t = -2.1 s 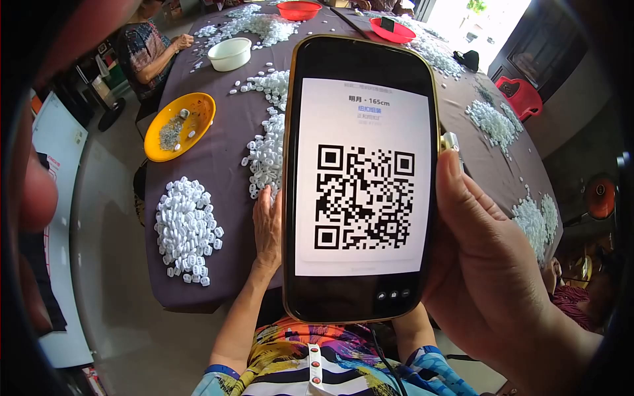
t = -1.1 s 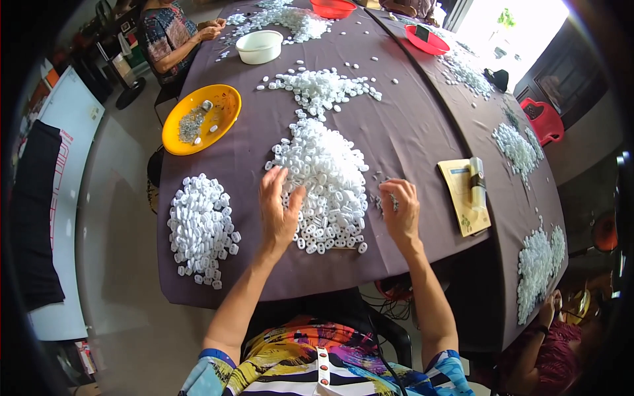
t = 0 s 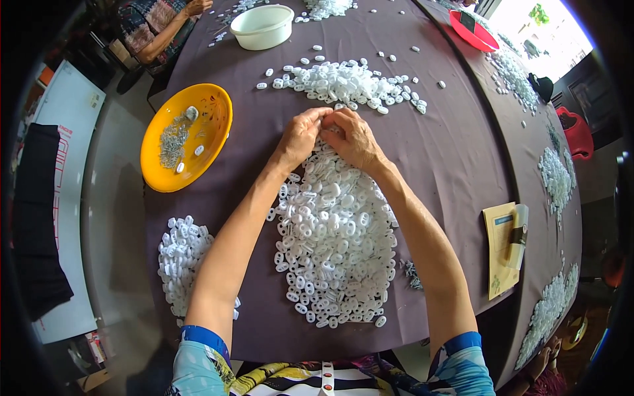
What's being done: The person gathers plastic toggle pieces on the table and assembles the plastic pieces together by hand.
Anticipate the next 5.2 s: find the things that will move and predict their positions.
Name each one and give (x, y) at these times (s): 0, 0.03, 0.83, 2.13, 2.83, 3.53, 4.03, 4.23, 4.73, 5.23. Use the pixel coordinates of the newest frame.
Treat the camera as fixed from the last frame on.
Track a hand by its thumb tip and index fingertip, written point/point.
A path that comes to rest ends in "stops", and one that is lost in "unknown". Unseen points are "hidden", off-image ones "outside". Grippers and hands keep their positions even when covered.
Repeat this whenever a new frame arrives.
heap of white plastic toggle pieces: (335, 233) (334, 234) (337, 241) (341, 243) (343, 241) (343, 246) (345, 231) (343, 230) (343, 235) (346, 235)
left hand: (320, 118)/(332, 110) (320, 121)/(332, 114) (310, 206)/(325, 202) (331, 240)/(314, 199) (354, 190)/(349, 152) (366, 132)/(373, 120) (339, 154)/(332, 135) (337, 169)/(326, 140) (347, 172)/(349, 139) (376, 139)/(373, 120)
right hand: (327, 132)/(327, 122) (325, 136)/(326, 126) (323, 244)/(316, 237) (368, 186)/(374, 156) (357, 207)/(361, 152) (365, 144)/(367, 131) (390, 154)/(389, 138) (382, 171)/(389, 151) (361, 181)/(366, 149) (383, 136)/(381, 122)

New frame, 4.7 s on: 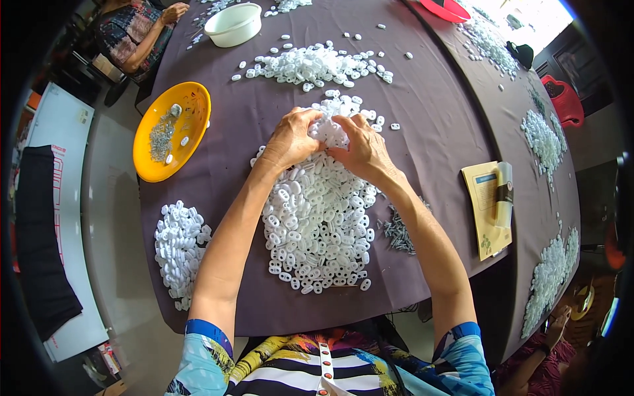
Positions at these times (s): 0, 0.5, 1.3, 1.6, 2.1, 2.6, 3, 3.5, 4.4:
left hand: (320, 144)/(319, 114) (343, 110)/(339, 94) (311, 142)/(318, 132) (305, 177)/(317, 165) (291, 250)/(277, 222) (321, 281)/(293, 228) (320, 261)/(288, 211) (318, 256)/(287, 214) (290, 269)/(288, 269)
right hand: (333, 151)/(335, 121) (350, 107)/(347, 95) (330, 156)/(329, 139) (323, 194)/(314, 175) (351, 236)/(342, 218) (349, 269)/(350, 235) (382, 239)/(382, 229) (383, 217)/(381, 212) (378, 255)/(376, 251)

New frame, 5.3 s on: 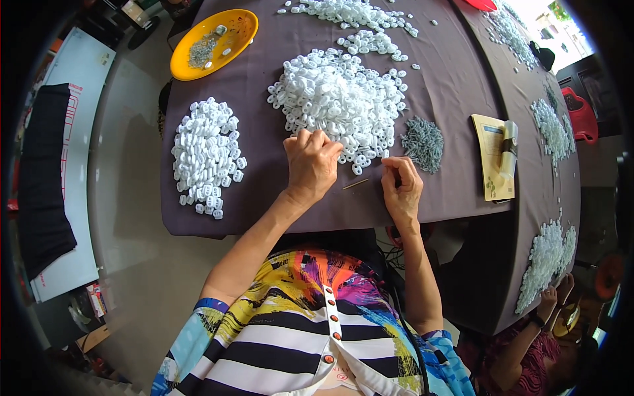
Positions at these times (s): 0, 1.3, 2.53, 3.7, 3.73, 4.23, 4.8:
small white plastic toggle plunger: hidden (339, 158) (337, 176) (324, 182) (321, 180) (312, 176) (303, 175)
small metal spring: (382, 160) (373, 162) (344, 176) (328, 182) (325, 180) (315, 177) hidden
left hand: (337, 153)/(341, 149) (338, 157)/(337, 160) (339, 173)/(338, 170) (320, 184)/(323, 181) (318, 181)/(320, 178) (310, 175)/(313, 178) (299, 172)/(303, 176)
right hand: (389, 170)/(387, 162) (376, 164)/(374, 161) (353, 177)/(348, 173) (337, 185)/(336, 173) (335, 181)/(335, 169) (328, 176)/(326, 171) (316, 178)/(316, 174)

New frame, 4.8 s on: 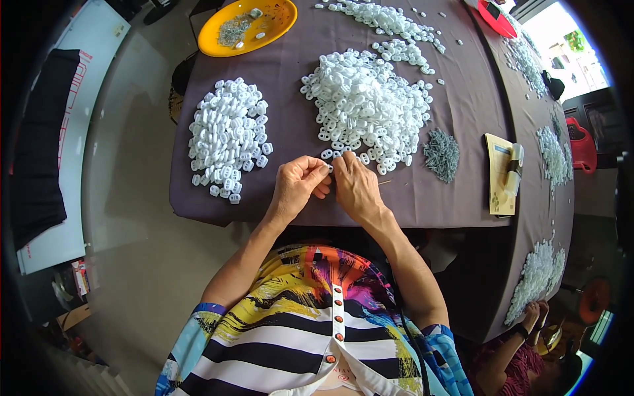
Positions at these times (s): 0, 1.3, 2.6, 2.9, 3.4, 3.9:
small white plastic toggle plunger: (329, 168) (360, 179) (362, 174) (346, 184) (338, 177) (344, 176)
left hand: (325, 165)/(327, 169) (363, 175)/(361, 179) (363, 171)/(364, 174) (348, 183)/(348, 186) (336, 174)/(336, 179) (341, 175)/(342, 178)
right hand: (339, 174)/(339, 169) (370, 174)/(366, 173) (372, 172)/(369, 172) (357, 184)/(351, 181) (353, 161)/(359, 159) (365, 165)/(363, 154)

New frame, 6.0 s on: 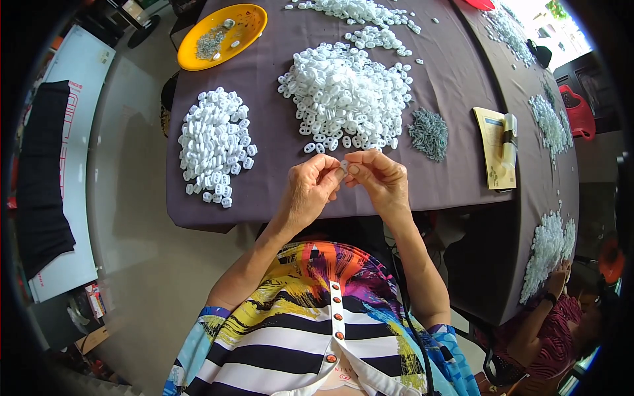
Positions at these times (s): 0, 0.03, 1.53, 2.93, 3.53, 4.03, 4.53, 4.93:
white oval two-hole toggle shell: (346, 165) (346, 165) (350, 165) (261, 173) hidden hidden hidden hidden
left hand: (342, 169)/(342, 174) (342, 168)/(342, 174) (342, 158)/(349, 171) (259, 167)/(261, 179) (264, 161)/(256, 173) (311, 141)/(306, 140) (314, 110)/(309, 103) (344, 117)/(344, 108)
right hand: (352, 166)/(347, 157) (351, 166)/(347, 157) (347, 175)/(346, 155) (408, 157)/(406, 154) (417, 143)/(417, 140) stops

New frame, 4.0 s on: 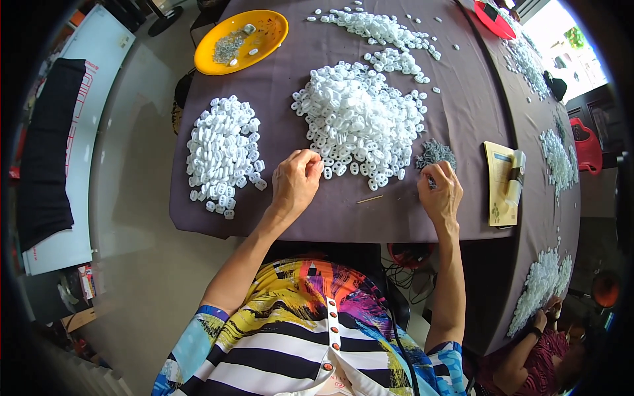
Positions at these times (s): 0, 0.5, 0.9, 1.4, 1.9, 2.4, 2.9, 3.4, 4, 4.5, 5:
left hand: (320, 162)/(315, 161) (326, 131)/(322, 123) (355, 142)/(357, 132) (315, 136)/(317, 133) (321, 135)/(326, 131) (332, 110)/(339, 104) (323, 113)/(327, 109) (337, 113)/(335, 105) (325, 103)/(326, 100) (327, 117)/(325, 112) (328, 114)/(327, 112)
right hand: (427, 174)/(429, 173) (428, 172)/(429, 170) (425, 174)/(425, 171) (424, 174)/(426, 172) (412, 185)/(413, 183) (408, 186)/(409, 184) unknown

